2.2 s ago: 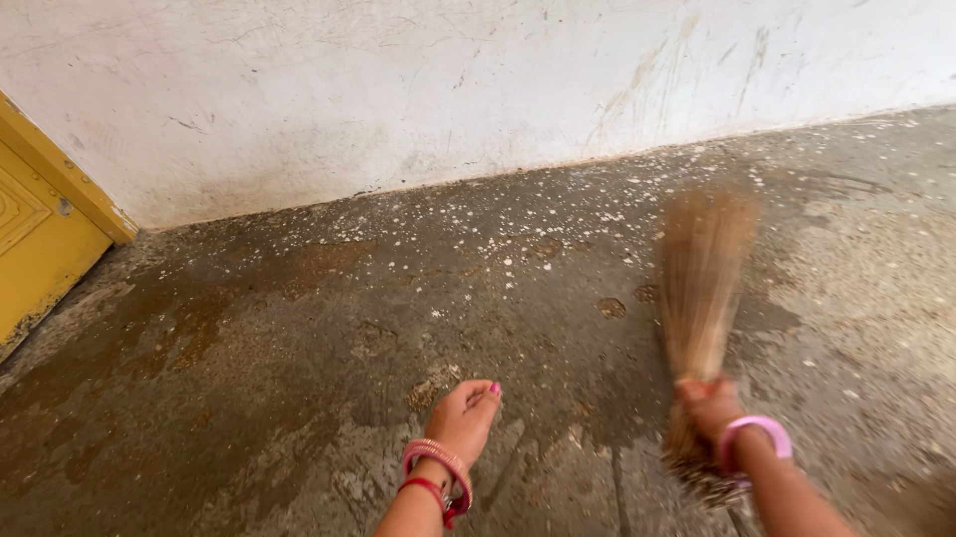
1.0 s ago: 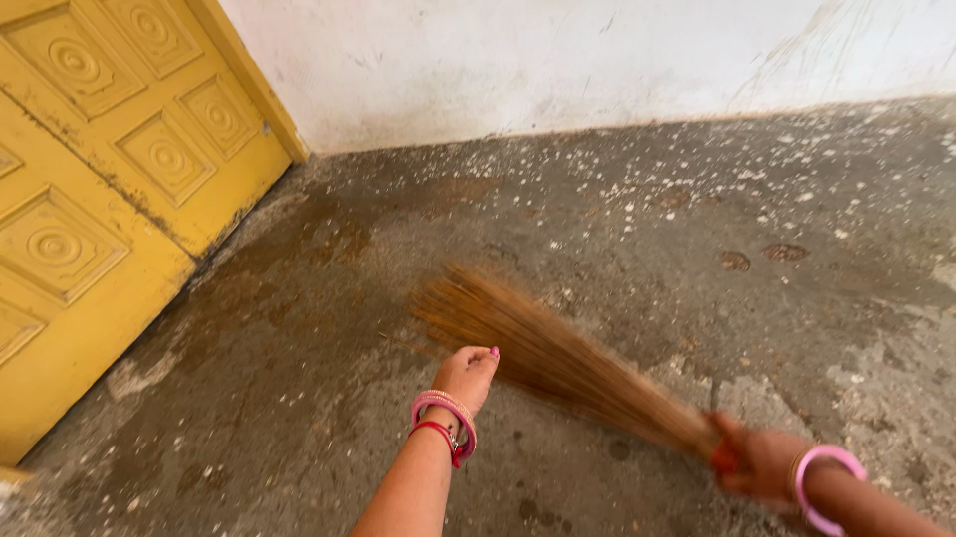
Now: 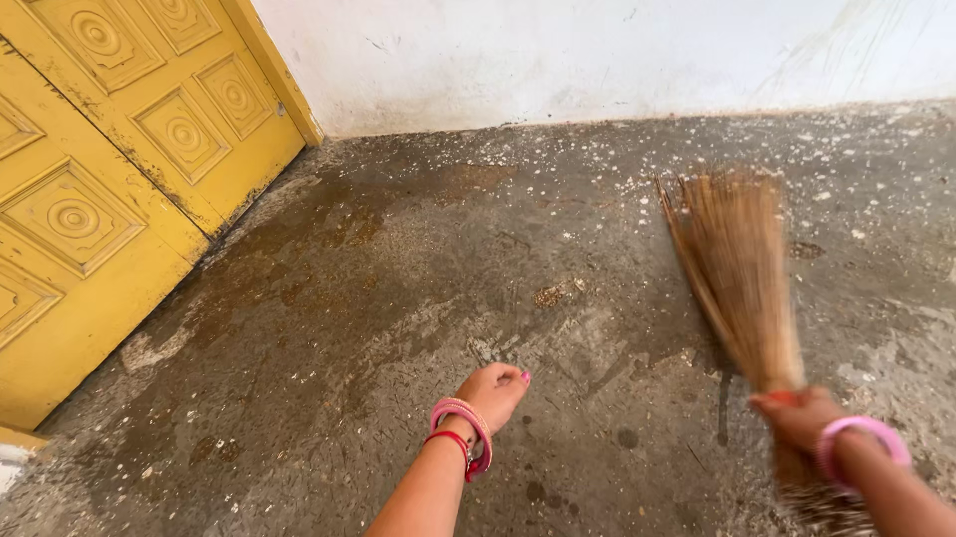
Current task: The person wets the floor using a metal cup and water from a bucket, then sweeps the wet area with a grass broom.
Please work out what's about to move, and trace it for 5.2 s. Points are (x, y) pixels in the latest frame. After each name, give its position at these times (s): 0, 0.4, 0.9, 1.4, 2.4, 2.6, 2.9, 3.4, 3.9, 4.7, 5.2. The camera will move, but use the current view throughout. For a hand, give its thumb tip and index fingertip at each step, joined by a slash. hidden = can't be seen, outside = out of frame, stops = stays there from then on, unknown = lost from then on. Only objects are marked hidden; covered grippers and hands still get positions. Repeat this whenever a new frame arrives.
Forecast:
grass broom with orange band: (756, 321) (518, 364) (519, 383) (662, 341) (922, 403) (792, 375) (737, 358) (722, 346) (675, 340) (535, 319) (477, 315)
left hand: (527, 376)/(520, 380) (536, 380)/(524, 380) (447, 397)/(432, 392) (487, 399)/(471, 390) (603, 367)/(585, 359) (591, 366)/(573, 362) (597, 373)/(580, 364) (617, 374)/(600, 367) (558, 402)/(543, 396) (542, 380)/(535, 391) (505, 404)/(471, 399)
right hand: (756, 397)/(775, 416) (598, 457)/(613, 427) (584, 474)/(593, 433) (687, 407)/(720, 418) (877, 467)/(890, 500) (777, 442)/(787, 472) (755, 433)/(773, 459) (726, 422)/(756, 442) (696, 403)/(725, 416) (555, 390)/(550, 383) (566, 377)/(570, 383)

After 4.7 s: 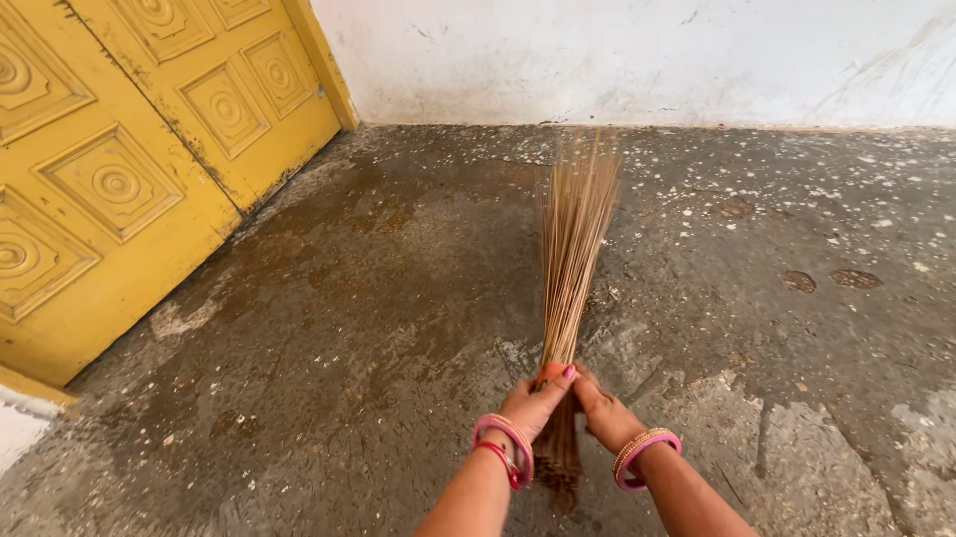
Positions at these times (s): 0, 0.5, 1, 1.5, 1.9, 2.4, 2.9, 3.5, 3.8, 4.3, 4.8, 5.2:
grass broom with orange band: (566, 306) (508, 295) (652, 304) (751, 252) (921, 137) (802, 126) (798, 177) (748, 213) (823, 302) (705, 286) (671, 266) (725, 266)
left hand: (570, 368)/(559, 379) (530, 389)/(494, 380) (616, 334)/(620, 386) (729, 258)/(716, 307) (647, 247)/(695, 251) (625, 218)/(674, 226) (637, 237)/(661, 247) (622, 265)/(631, 278) (607, 295)/(617, 314) (574, 291)/(570, 297) (533, 299)/(533, 303) (512, 278)/(508, 282)
right hand: (581, 380)/(575, 373) (594, 367)/(596, 374) (620, 379)/(634, 391) (728, 303)/(748, 308) (841, 185)/(847, 202) (740, 186)/(752, 194) (705, 244)/(719, 245) (677, 266)/(687, 267) (761, 355)/(815, 375) (697, 364)/(744, 344) (660, 343)/(702, 320) (702, 327)/(752, 320)

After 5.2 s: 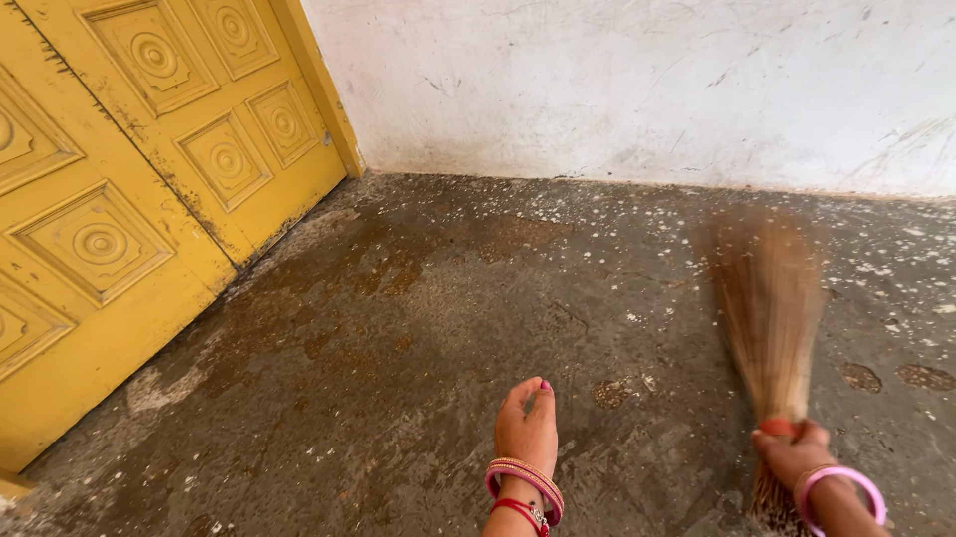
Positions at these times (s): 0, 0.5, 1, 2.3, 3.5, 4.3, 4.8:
grass broom with orange band: (775, 358) (656, 348) (681, 352) (624, 373) (627, 371) (519, 378) (534, 375)
left hand: (544, 384)/(537, 383) (547, 376)/(544, 374) (613, 401)/(594, 390) (615, 471)/(586, 445) (608, 458)/(587, 432) (539, 458)/(513, 440) (535, 466)/(510, 445)
right hand: (754, 431)/(810, 422) (669, 425)/(703, 396) (655, 414)/(696, 416) (628, 453)/(630, 444) (619, 452)/(624, 446) (549, 458)/(552, 447) (549, 470)/(551, 456)

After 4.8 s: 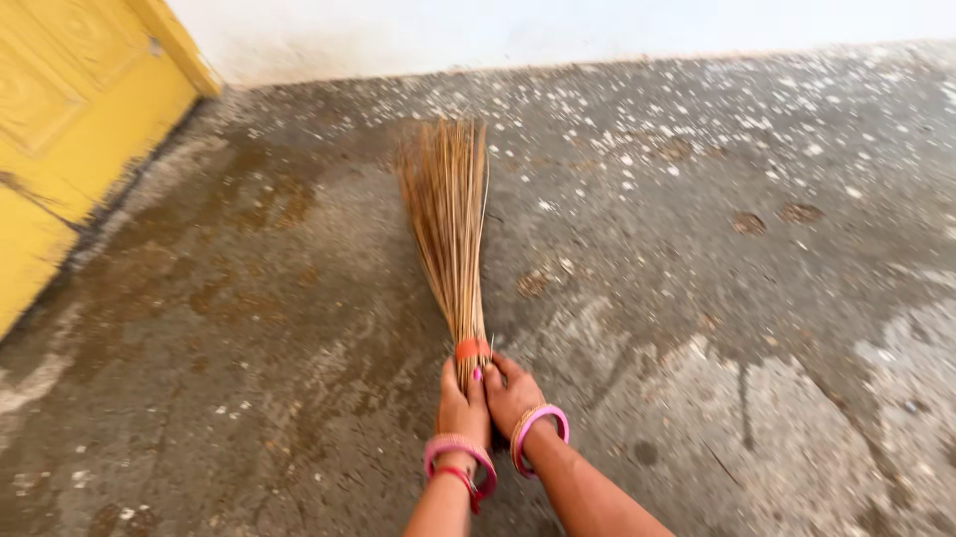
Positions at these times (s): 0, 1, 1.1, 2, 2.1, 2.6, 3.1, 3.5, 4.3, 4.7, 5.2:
grass broom with orange band: (459, 280) (437, 265) (463, 254) (421, 294) (400, 298) (439, 267) (435, 273) (430, 291) (439, 292) (368, 352) (401, 344)
left hand: (474, 369)/(448, 355) (472, 351)/(446, 341) (479, 347)/(455, 333) (465, 374)/(434, 365) (465, 373)/(435, 366) (471, 353)/(443, 341) (458, 358)/(427, 339) (475, 358)/(445, 347) (471, 385)/(440, 365) (449, 411)/(415, 411) (459, 423)/(428, 418)
right hand: (488, 369)/(490, 355) (486, 347)/(484, 336) (493, 343)/(493, 332) (477, 370)/(476, 358) (475, 368)/(473, 357) (486, 351)/(485, 341) (472, 350)/(472, 340) (488, 356)/(486, 345) (490, 372)/(490, 357) (466, 395)/(461, 379) (476, 411)/(471, 393)

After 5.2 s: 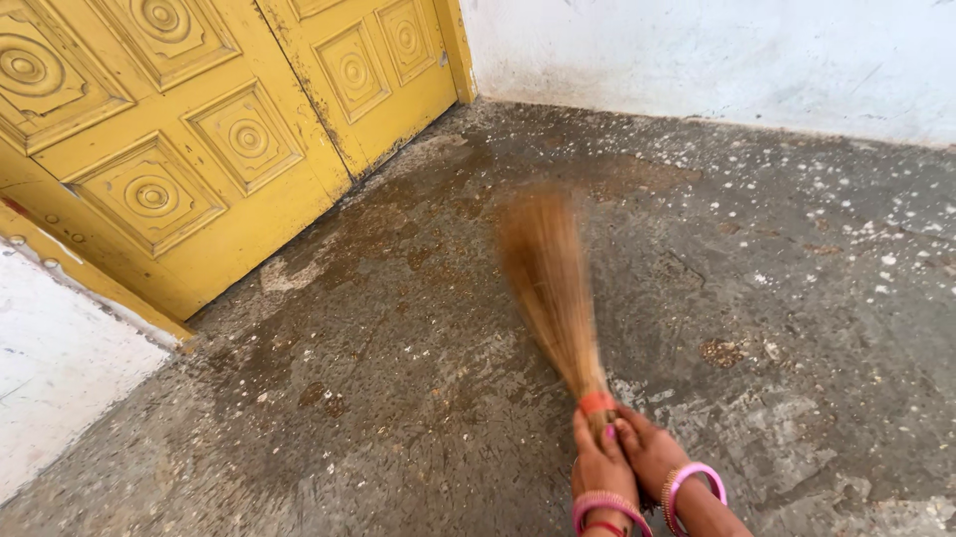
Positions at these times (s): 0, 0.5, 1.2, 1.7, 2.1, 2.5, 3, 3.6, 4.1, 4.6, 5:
grass broom with orange band: (569, 336) (608, 315) (585, 327) (577, 325) (480, 352) (462, 361) (421, 394) (456, 380) (563, 344) (599, 341) (754, 357)
left hand: (606, 424)/(573, 408) (625, 405)/(592, 381) (600, 418)/(565, 398) (604, 408)/(571, 395) (527, 438)/(509, 440) (493, 450)/(476, 460) (487, 468)/(455, 470) (525, 462)/(488, 447) (589, 424)/(560, 424) (613, 429)/(575, 395) (677, 433)/(664, 416)
right hand: (618, 422)/(614, 405) (636, 405)/(633, 393) (610, 420)/(607, 406) (615, 406)/(612, 394) (536, 429)/(535, 415) (505, 443)/(507, 430) (495, 460)/(494, 445) (534, 452)/(533, 439) (598, 436)/(595, 425) (663, 423)/(653, 420) (737, 379)/(725, 377)

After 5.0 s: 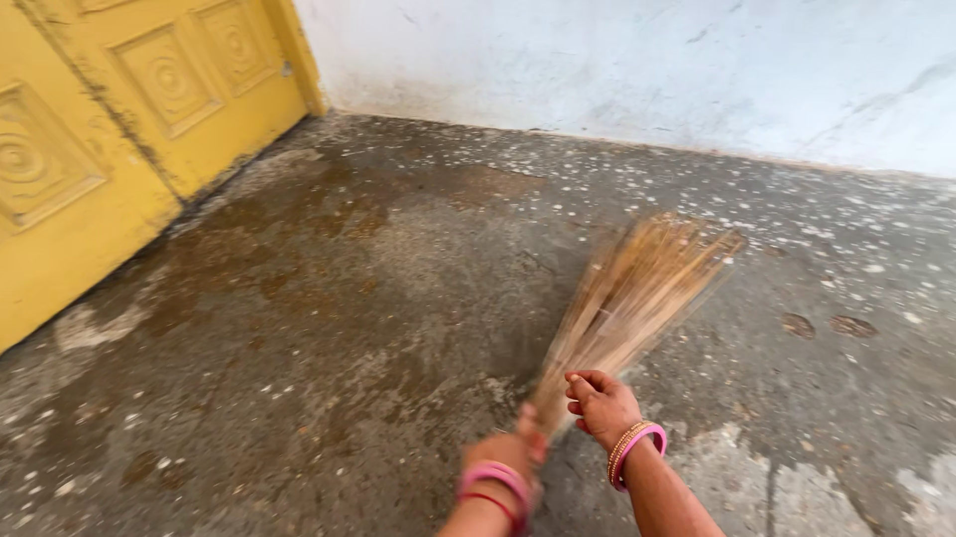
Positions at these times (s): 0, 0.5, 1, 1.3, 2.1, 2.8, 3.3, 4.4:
grass broom with orange band: (586, 355) (639, 382) (620, 355) (732, 415) (727, 388) (778, 392) (856, 398) (734, 293)
left hand: (531, 440)/(521, 425) (571, 465)/(565, 429) (572, 438)/(561, 387) (639, 497)/(639, 444) (653, 478)/(638, 404) (717, 459)/(698, 413) (665, 419)/(663, 398) (648, 415)/(646, 401)
right hand: (574, 378)/(567, 377) (628, 396)/(622, 396) (672, 412)/(664, 410) (682, 406)/(681, 404) (699, 420)/(729, 436) (779, 458)/(803, 458) (804, 429)/(833, 459) (734, 335)/(758, 322)

